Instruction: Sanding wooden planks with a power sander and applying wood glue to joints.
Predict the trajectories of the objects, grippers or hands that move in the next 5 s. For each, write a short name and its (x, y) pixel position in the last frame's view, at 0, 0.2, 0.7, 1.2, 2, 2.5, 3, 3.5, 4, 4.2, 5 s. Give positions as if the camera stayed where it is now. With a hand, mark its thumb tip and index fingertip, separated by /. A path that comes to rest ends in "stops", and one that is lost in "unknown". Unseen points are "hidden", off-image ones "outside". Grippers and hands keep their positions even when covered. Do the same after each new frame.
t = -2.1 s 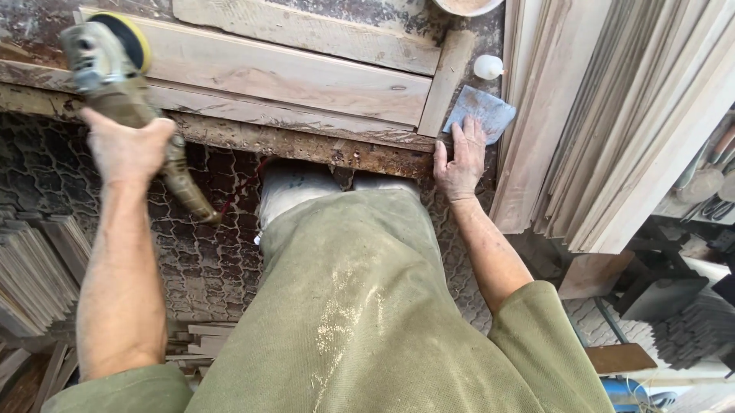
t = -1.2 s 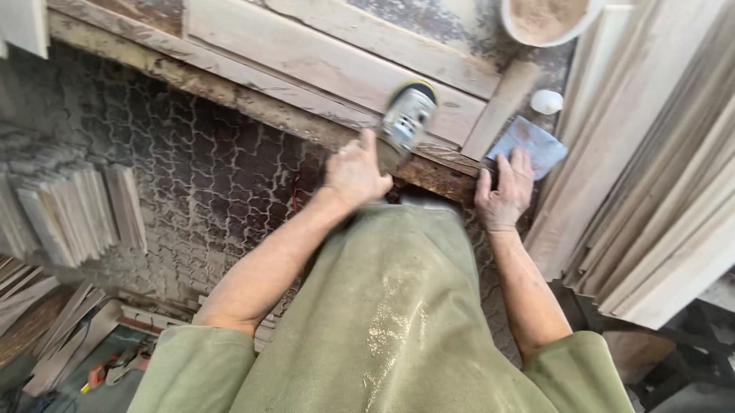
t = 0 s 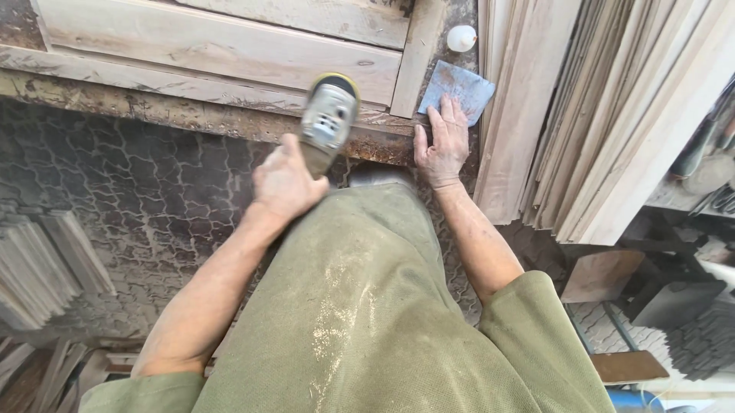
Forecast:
power sander with yellow-rimmed disc: (322, 138) (350, 136) outside outside outside hidden hidden hidden hidden hidden hidden
small white glue bottle: (462, 38) (462, 38) (462, 38) (462, 38) (462, 38) (448, 9) (344, 62) (312, 62) (318, 65) (313, 64) outside
blue sandpaper piece: (457, 92) (457, 92) (457, 92) (457, 92) (457, 92) (457, 92) (457, 92) (457, 92) (457, 92) (457, 92) (472, 50)
left hand: (320, 179)/(291, 148) (337, 173)/(316, 146) outside outside (33, 85)/outside (306, 90)/(286, 95) (359, 69)/(341, 87) (320, 70)/(316, 85) (326, 70)/(319, 94) (325, 68)/(318, 90) outside/(234, 42)
right hand: (416, 124)/(428, 107) (416, 128)/(428, 110) (93, 220)/(99, 167) (17, 250)/outside (403, 110)/(435, 88) (425, 15)/(449, 3) (363, 17)/outside outside outside outside (480, 41)/(488, 8)

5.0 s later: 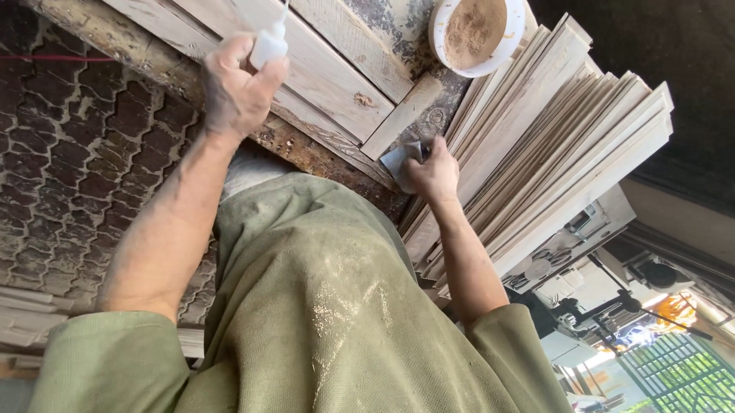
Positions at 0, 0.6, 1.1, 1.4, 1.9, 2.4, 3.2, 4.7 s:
small white glue bottle: (270, 46) (275, 35) (281, 24) (284, 18) (270, 14) (343, 115) (375, 136) (247, 108)
blue sandpaper piece: (403, 163) (394, 131) (385, 120) (384, 121) (313, 111) (367, 143) (410, 175) (425, 165)
right hand: (412, 163)/(422, 146) (396, 132)/(398, 128) (362, 128)/(371, 102) (369, 132)/(370, 105) (301, 130)/(292, 95) (345, 166)/(349, 135) (395, 190)/(398, 166) (424, 179)/(419, 162)

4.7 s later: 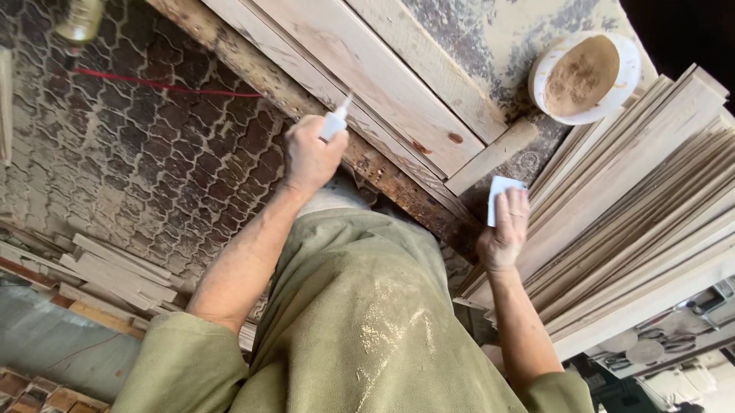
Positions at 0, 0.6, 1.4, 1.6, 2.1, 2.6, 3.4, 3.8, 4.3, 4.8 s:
power sander with yellow-rimmed disc: (80, 16) (80, 16) (80, 16) (80, 16) (80, 16) (80, 16) (80, 16) outside outside (133, 6)
small white glue bottle: (334, 123) (289, 87) (248, 29) (244, 29) (246, 32) (395, 186) (565, 188) stops
left hand: (339, 134)/(329, 137) (297, 98)/(288, 105) (247, 31)/(247, 46) (245, 34)/(244, 49) (250, 46)/(245, 56) (386, 190)/(392, 182) (335, 135)/(321, 116) outside outside (178, 61)/(171, 1)
right hand: (498, 213)/(495, 194) (466, 219)/(503, 194) (371, 238)/(390, 233) (375, 233)/(393, 229) (361, 212)/(381, 207) (383, 186)/(402, 169) (557, 194)/(590, 199) (448, 215)/(462, 202) (226, 106)/(266, 61) (228, 181)/(248, 136)

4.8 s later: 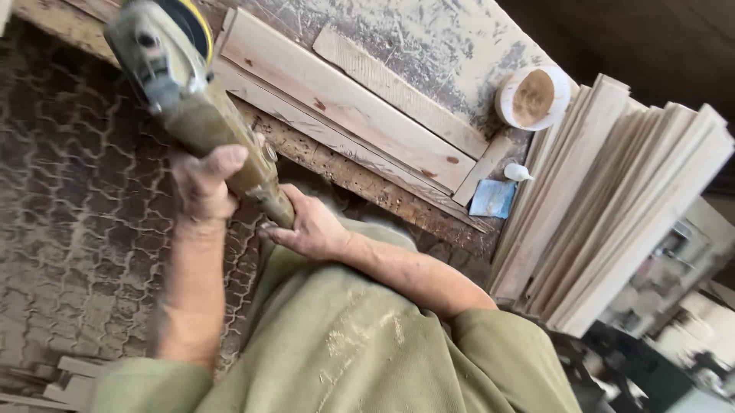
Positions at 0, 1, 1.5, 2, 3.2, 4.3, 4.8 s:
power sander with yellow-rimmed disc: (204, 120) (308, 133) (419, 178) (429, 181) (275, 119) (208, 101) (408, 183)
left hand: (235, 149)/(220, 111) (352, 177)/(312, 138) (443, 218)/(425, 185) (450, 220)/(434, 186) (324, 160)/(278, 125) (256, 142)/(194, 104) (408, 219)/(393, 180)
right hand: (264, 237)/(271, 197) (457, 221)/(479, 199) (458, 219)/(486, 200) (458, 217)/(484, 198) (483, 197)/(490, 197) (478, 179)/(495, 191) (483, 173)/(498, 184)

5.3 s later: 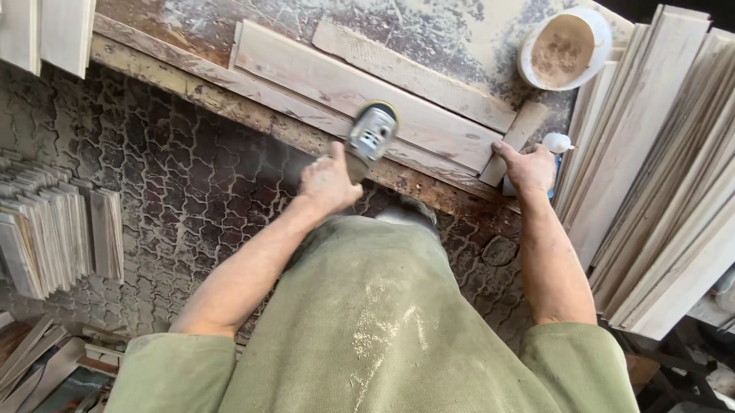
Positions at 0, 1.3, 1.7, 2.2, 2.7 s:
power sander with yellow-rimmed disc: (363, 151) (433, 178) (385, 157) (360, 146) (164, 121)
left hand: (356, 185)/(335, 152) (416, 210)/(402, 177) (384, 189)/(358, 162) (352, 182)/(332, 150) (194, 137)/(172, 123)
right hand: (493, 147)/(517, 161) (486, 141)/(509, 153) (482, 138)/(506, 149) (481, 145)/(510, 155) (388, 115)/(397, 89)

